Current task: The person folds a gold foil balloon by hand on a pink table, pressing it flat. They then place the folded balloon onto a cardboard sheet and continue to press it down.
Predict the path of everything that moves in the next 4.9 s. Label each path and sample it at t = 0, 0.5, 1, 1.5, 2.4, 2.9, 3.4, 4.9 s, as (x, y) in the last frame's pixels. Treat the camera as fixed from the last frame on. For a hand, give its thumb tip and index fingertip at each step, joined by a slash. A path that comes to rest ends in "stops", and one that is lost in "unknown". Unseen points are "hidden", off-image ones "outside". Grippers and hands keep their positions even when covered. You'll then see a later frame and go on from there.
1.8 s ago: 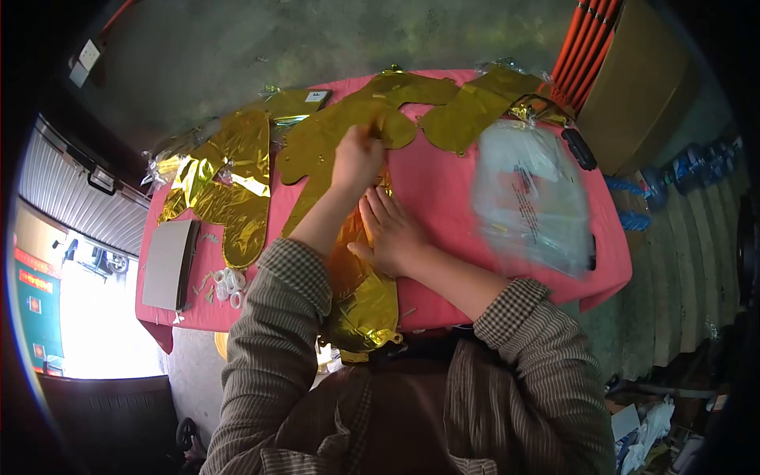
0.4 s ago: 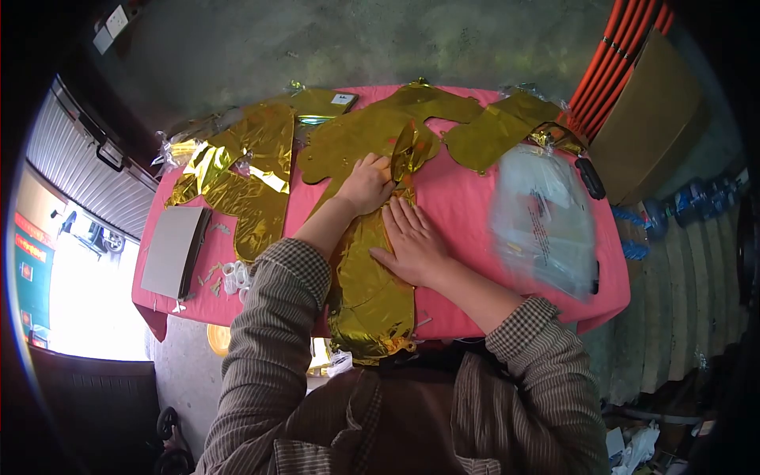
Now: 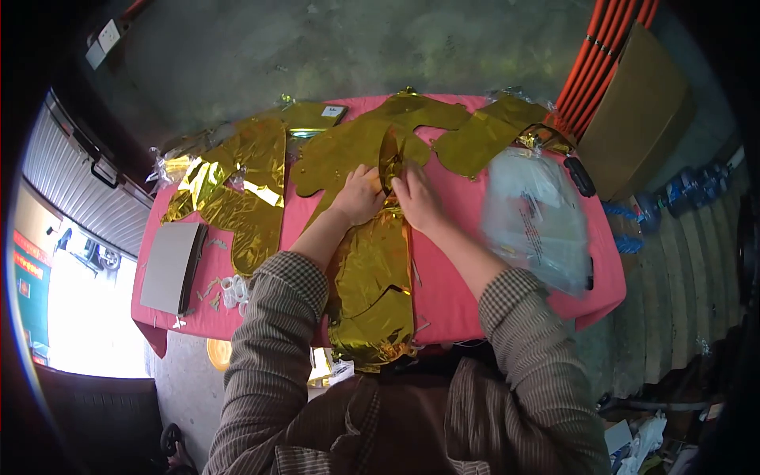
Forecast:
gold foil balloon: (372, 255) (373, 254) (372, 259) (365, 268) (362, 271) (358, 263) (364, 267) (354, 280)
left hand: (384, 194)/(386, 182) (379, 199)/(385, 176) (383, 193)/(391, 173) (379, 189)/(388, 173) (373, 194)/(386, 175) (335, 158)/(337, 145) (397, 191)/(394, 167) (358, 214)/(360, 187)
right hand: (393, 182)/(400, 165) (373, 177)/(366, 156) (406, 169)/(407, 154) (372, 264)/(374, 221) (382, 263)/(382, 222) unknown

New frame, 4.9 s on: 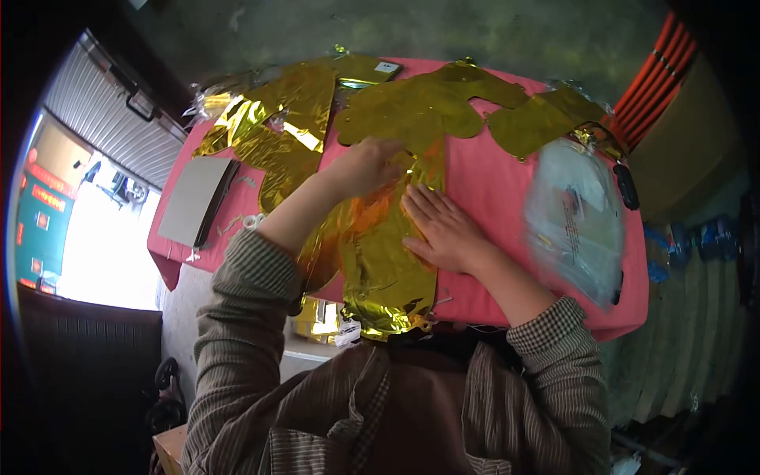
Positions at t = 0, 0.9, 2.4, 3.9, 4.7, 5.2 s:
gold foil balloon: (382, 237) (368, 240) (400, 240) (390, 252) stops
left hand: (399, 170)/(406, 144) (288, 286)/(291, 298) (391, 235)/(386, 194) (334, 267)/(350, 251) (343, 266)/(349, 243) (349, 251)/(363, 236)

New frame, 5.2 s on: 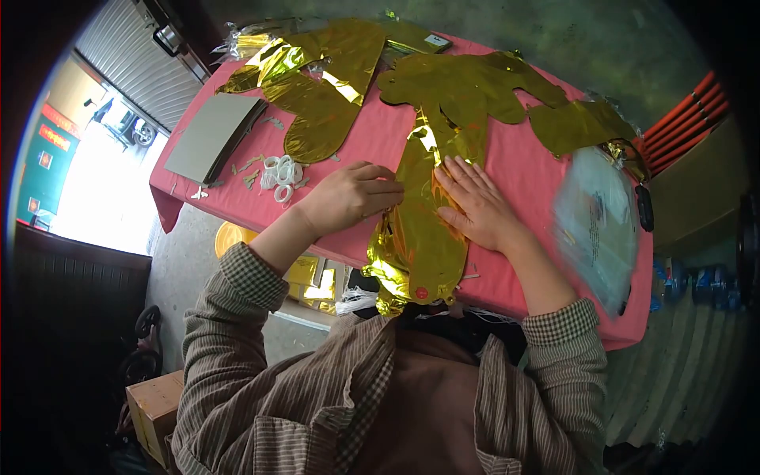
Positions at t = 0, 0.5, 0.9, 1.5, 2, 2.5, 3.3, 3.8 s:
gold foil balloon: (425, 211) (431, 207) (431, 216) (438, 203) (446, 152) (454, 149) stops
left hand: (380, 208)/(398, 195) (386, 203)/(403, 194) (386, 205)/(398, 197) (391, 192)/(402, 182) (409, 166)/(401, 168) (421, 170)/(428, 141) (433, 204)/(450, 176) (430, 203)/(446, 173)

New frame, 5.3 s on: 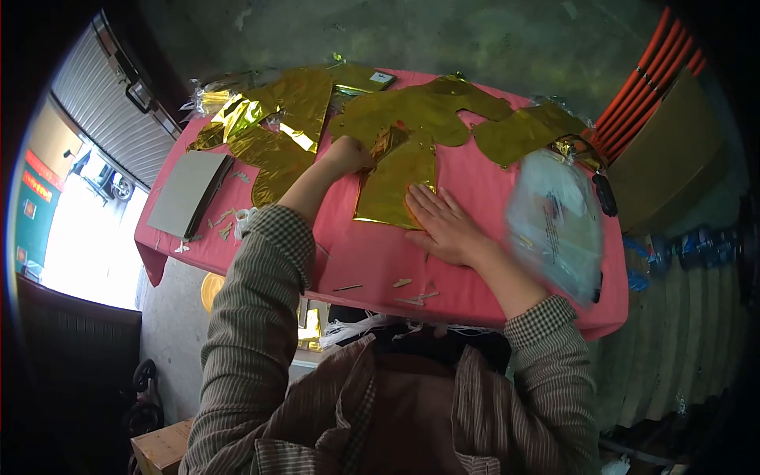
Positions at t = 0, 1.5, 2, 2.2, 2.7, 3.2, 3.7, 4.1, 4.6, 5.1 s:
gold foil balloon: (398, 180) (398, 222) (400, 219) (397, 227) (396, 243) (398, 246) (400, 248) (397, 248) (384, 249) (389, 247)
left hand: (373, 166)/(361, 165) (365, 199)/(359, 198) (363, 204)/(356, 209) (363, 208)/(355, 206) (358, 218)/(361, 208) (358, 234)/(369, 224) (362, 257)/(379, 233) (363, 257)/(376, 235) (357, 252)/(372, 230) (351, 218)/(359, 212)
right hand: (409, 236)/(412, 194) (426, 206)/(427, 204) (428, 204)/(428, 204) (430, 208)/(429, 203) (439, 219)/(430, 212) (441, 224)/(432, 217) (443, 225)/(441, 222) (411, 217)/(408, 193) (389, 258)/(392, 210) (389, 258)/(393, 213)

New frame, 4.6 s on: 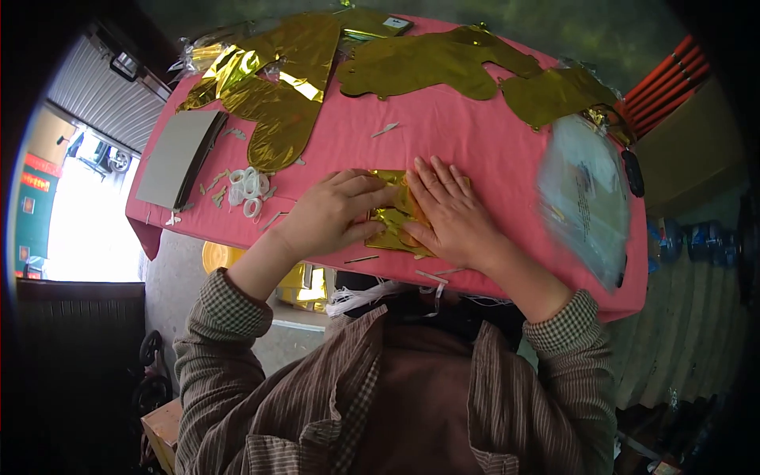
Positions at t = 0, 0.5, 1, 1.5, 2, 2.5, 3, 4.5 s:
gold foil balloon: (404, 214) (409, 212) (409, 212) (409, 211) (410, 212) (419, 187) (421, 190) (417, 184)
left hand: (372, 217)/(390, 192) (364, 178)/(374, 171) (359, 174)/(373, 167) (367, 177)/(377, 170) (368, 178)/(378, 167) (361, 181)/(372, 160) (361, 174)/(373, 158) (377, 162)/(362, 162)
right hand: (409, 224)/(414, 169) (409, 224)/(415, 171) (408, 224)/(415, 172) (408, 225)/(416, 171) (414, 212)/(421, 165) (489, 194)/(476, 146) (462, 222)/(452, 175) (459, 166)/(459, 161)

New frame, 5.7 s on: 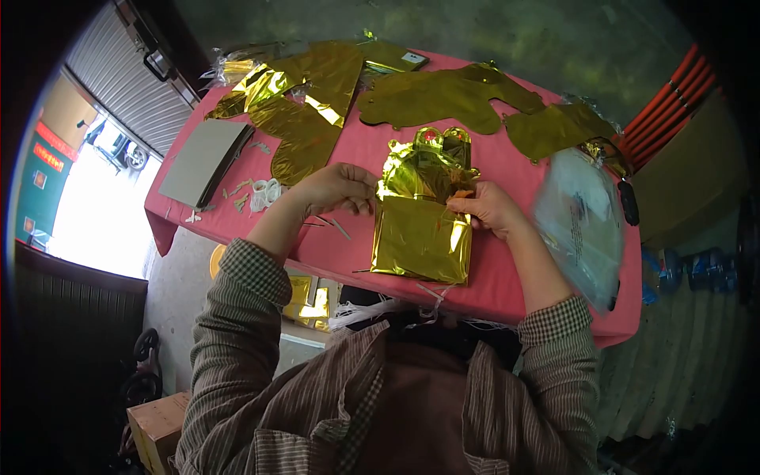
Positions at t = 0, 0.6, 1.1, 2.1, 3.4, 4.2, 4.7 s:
left hand: (371, 191)/(378, 190) (379, 198)/(379, 204) (384, 196)/(380, 197) (388, 200)/(383, 190) (383, 204)/(386, 173) (400, 226)/(438, 212) (406, 228)/(446, 210)

